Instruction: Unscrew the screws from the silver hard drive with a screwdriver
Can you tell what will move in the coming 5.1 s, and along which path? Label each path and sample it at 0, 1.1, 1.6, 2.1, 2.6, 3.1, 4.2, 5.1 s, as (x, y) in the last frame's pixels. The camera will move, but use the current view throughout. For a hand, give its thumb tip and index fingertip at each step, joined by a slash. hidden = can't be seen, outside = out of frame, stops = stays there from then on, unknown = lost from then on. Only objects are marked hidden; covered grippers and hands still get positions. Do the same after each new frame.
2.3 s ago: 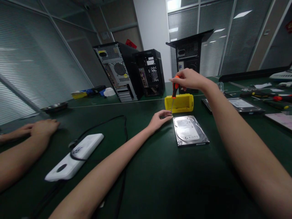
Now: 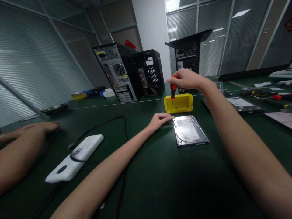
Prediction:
orange and black screwdriver: (173, 95) (172, 97) (173, 101) (172, 103) (172, 103) stops
left hand: (172, 118)/(174, 117) (173, 119)/(174, 118) (172, 118)/(175, 119) (173, 123)/(176, 123) (173, 127)/(177, 125) (174, 127)/(177, 126) (173, 129)/(176, 127) (173, 125)/(176, 126)
right hand: (167, 83)/(174, 88) (167, 86)/(173, 90) (166, 89)/(172, 94) (164, 92)/(171, 95) (164, 93)/(171, 96) (164, 94)/(171, 97) (165, 98)/(170, 99) (168, 101)/(172, 98)

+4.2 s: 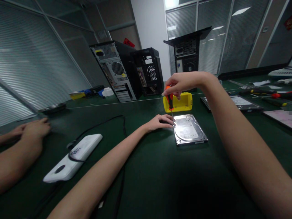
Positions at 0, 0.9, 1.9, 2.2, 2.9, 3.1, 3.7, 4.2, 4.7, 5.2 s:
left hand: (172, 128)/(175, 126) (172, 124)/(175, 125) (173, 123)/(176, 123) (178, 117)/(180, 115) (177, 120)/(179, 117) (177, 119)/(178, 118) (177, 120)/(178, 113) (176, 120)/(176, 116) (176, 120)/(177, 115) (176, 120)/(176, 117)
right hand: (164, 96)/(169, 98) (166, 100)/(171, 97) (159, 96)/(167, 98) (163, 86)/(166, 95) (160, 93)/(161, 99) (160, 93)/(161, 100) (161, 97)/(166, 101) (162, 97)/(161, 98) (160, 96)/(163, 101) (158, 91)/(165, 99)

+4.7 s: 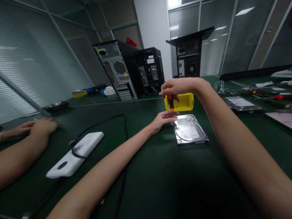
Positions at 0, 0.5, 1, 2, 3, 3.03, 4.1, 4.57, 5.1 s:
orange and black screwdriver: (172, 105) (172, 104) (173, 104) (173, 104) (176, 102) (177, 102) (175, 102) (175, 102) (176, 100)
left hand: (177, 120)/(178, 115) (177, 120)/(177, 117) (172, 113)/(175, 112) (171, 111)/(174, 113) (175, 140)/(173, 106) (175, 141)/(173, 106) (177, 143)/(173, 107) (179, 140)/(173, 105) (182, 144)/(173, 105)
right hand: (161, 96)/(164, 100) (160, 90)/(167, 98) (164, 96)/(167, 101) (166, 98)/(167, 99) (170, 96)/(173, 99) (170, 96)/(173, 99) (168, 96)/(169, 98) (169, 95)/(168, 97) (170, 94)/(170, 96)

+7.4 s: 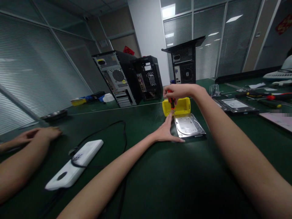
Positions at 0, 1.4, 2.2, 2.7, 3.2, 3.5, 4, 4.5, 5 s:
orange and black screwdriver: (172, 105) (174, 104) (174, 104) (174, 105) (174, 104) (174, 104) (173, 104) (176, 100) (177, 99)
left hand: (182, 140)/(172, 110) (169, 115)/(168, 112) (172, 116)/(169, 112) (171, 116)/(170, 113) (170, 115)/(169, 114) (168, 115)/(166, 114) (182, 129)/(181, 130) (178, 127)/(180, 128) (179, 128)/(181, 128)
right hand: (166, 99)/(165, 99) (169, 98)/(167, 99) (169, 98)/(167, 99) (168, 98)/(167, 99) (168, 98)/(167, 99) (168, 97)/(168, 98) (167, 98)/(167, 98) (170, 95)/(168, 91) (170, 93)/(169, 92)

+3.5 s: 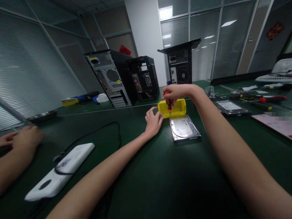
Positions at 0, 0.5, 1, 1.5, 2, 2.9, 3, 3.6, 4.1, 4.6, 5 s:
orange and black screwdriver: (169, 106) (169, 106) (172, 103) (172, 102) (174, 109) (177, 108) (177, 108) (177, 109) (177, 109) (175, 109) (173, 113)
left hand: (163, 117)/(162, 116) (177, 133)/(177, 133) (174, 131)/(175, 131) (174, 131)/(177, 131) (176, 134)/(178, 135) (178, 138)/(178, 137) (178, 137)/(178, 138) (178, 136)/(177, 137) (178, 138)/(177, 137) (180, 143)/(177, 137) (180, 143)/(177, 138)
right hand: (164, 99)/(163, 101) (162, 100)/(162, 100) (165, 97)/(164, 93) (164, 95)/(164, 94) (166, 101)/(165, 102) (169, 102)/(168, 102) (169, 102)/(168, 103) (169, 103)/(168, 103) (168, 103)/(168, 103) (167, 102)/(165, 102) (165, 107)/(164, 106)

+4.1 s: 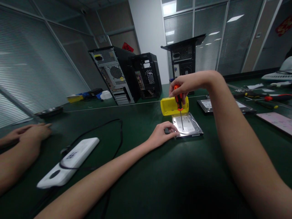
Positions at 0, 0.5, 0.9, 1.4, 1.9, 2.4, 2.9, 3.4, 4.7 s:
orange and black screwdriver: (180, 105) (178, 105) (176, 108) stops
left hand: (180, 134)/(179, 133) (182, 139)/(179, 134) (182, 138)/(179, 134) (183, 138)/(179, 132) (184, 138)/(179, 132) (184, 138)/(179, 131) (184, 138)/(179, 132) (183, 138)/(179, 133) (183, 128)/(180, 127)
right hand: (171, 98)/(171, 99) (170, 98)/(168, 98) (168, 103)/(167, 102) (167, 106)/(165, 105) (167, 106)/(165, 105) (168, 107)/(166, 106) (170, 109)/(169, 109) (173, 112)/(169, 110) (156, 98)/(167, 101)

